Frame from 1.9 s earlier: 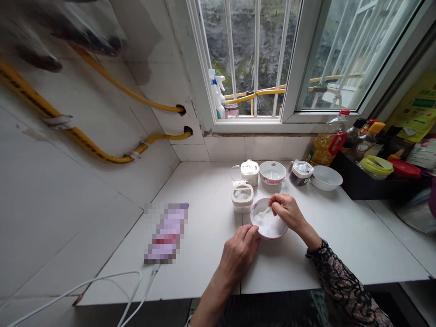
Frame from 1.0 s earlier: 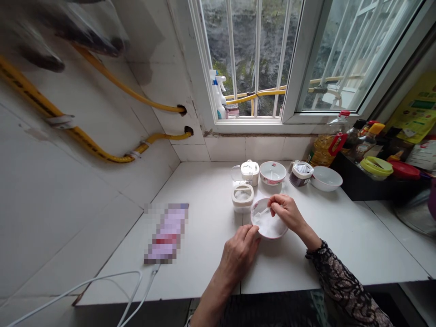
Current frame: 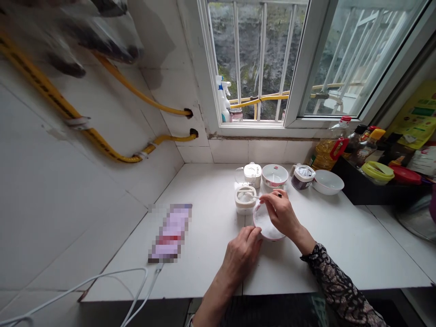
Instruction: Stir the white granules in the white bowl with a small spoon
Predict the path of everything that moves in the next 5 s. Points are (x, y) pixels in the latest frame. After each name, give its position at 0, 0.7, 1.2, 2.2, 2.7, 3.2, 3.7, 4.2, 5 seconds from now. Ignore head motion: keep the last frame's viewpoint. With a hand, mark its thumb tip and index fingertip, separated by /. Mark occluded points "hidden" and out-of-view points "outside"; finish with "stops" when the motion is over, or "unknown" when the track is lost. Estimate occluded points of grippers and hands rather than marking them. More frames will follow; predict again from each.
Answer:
small white plastic spoon: (254, 196) (267, 214) (268, 210) (267, 203) (266, 213) (267, 210) (265, 202) (256, 197) (266, 215)
right hand: (266, 201)/(259, 203) (274, 209)/(270, 215) (279, 202)/(276, 204) (280, 200)/(275, 203) (274, 208)/(271, 213) (278, 203)/(275, 205) (278, 196)/(275, 197) (268, 200)/(260, 203) (274, 209)/(271, 215)

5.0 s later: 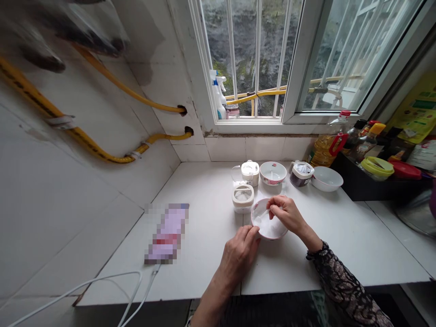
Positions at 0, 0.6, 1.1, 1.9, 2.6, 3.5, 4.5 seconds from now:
small white plastic spoon: (264, 213) (266, 210) (266, 207) (252, 194) (263, 213) (265, 208) (268, 209)
right hand: (272, 208)/(269, 213) (277, 201)/(273, 203) (278, 199)/(275, 201) (265, 196)/(258, 198) (271, 207)/(267, 214) (275, 198)/(273, 203) (279, 199)/(276, 203)

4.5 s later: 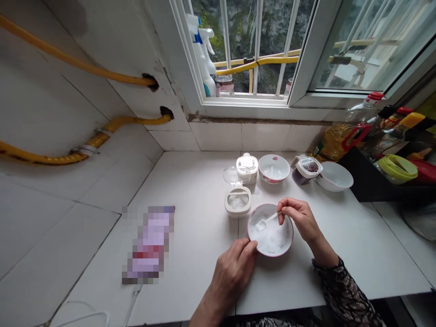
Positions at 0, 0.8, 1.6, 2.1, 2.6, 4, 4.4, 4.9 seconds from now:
small white plastic spoon: (269, 220) (249, 200) (271, 224) (271, 224) (273, 219) (261, 206) (262, 224) (269, 218)
right hand: (282, 208)/(278, 213) (273, 210)/(263, 212) (285, 213)/(279, 221) (281, 215)/(276, 223) (285, 210)/(280, 218) (280, 212)/(271, 216) (273, 216)/(268, 224) (282, 206)/(278, 210)

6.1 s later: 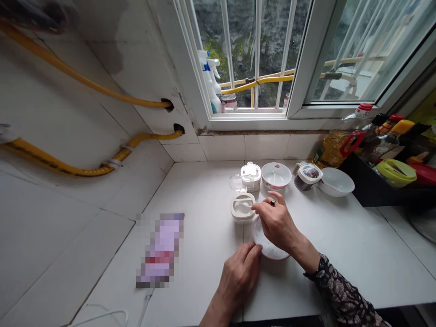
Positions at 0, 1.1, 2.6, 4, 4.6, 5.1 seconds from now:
small white plastic spoon: (247, 206) (271, 223) (267, 225) (278, 220) (283, 234) (282, 239)
left hand: (255, 255)/(263, 247) (255, 254)/(263, 248) (254, 256)/(262, 248) (253, 258)/(260, 249) (262, 258)/(261, 248) (264, 258)/(263, 246)
right hand: (263, 212)/(250, 213) (282, 213)/(279, 221) (278, 218)/(273, 225) (287, 220)/(280, 223) (292, 227)/(287, 234) (293, 227)/(290, 237)

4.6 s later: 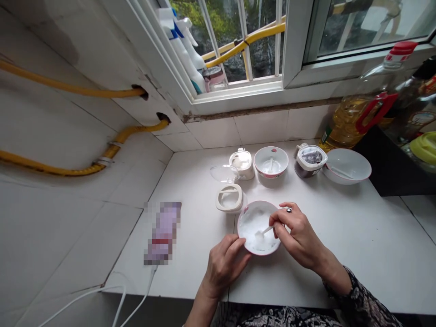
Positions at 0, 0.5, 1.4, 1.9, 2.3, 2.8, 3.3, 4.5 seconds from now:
small white plastic spoon: (266, 231) (266, 235) (247, 199) (250, 209) (251, 226) (256, 218) (249, 197) (259, 217)
right hand: (278, 223)/(270, 231) (280, 223)/(274, 234) (264, 199)/(265, 197) (268, 205)/(261, 210) (260, 215)/(253, 221) (267, 204)/(264, 206) (264, 193)/(263, 193) (269, 205)/(265, 208)

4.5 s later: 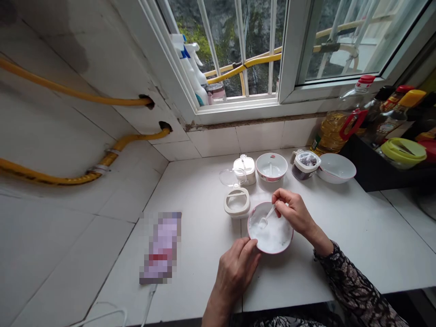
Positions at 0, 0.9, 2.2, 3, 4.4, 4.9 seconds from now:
small white plastic spoon: (268, 215) (265, 209) (265, 216) (249, 198) (263, 205) (249, 197)
right hand: (277, 203)/(274, 207) (278, 196)/(276, 197) (275, 205)/(273, 208) (268, 203)/(261, 204) (276, 194)/(275, 196) (268, 203)/(258, 201)

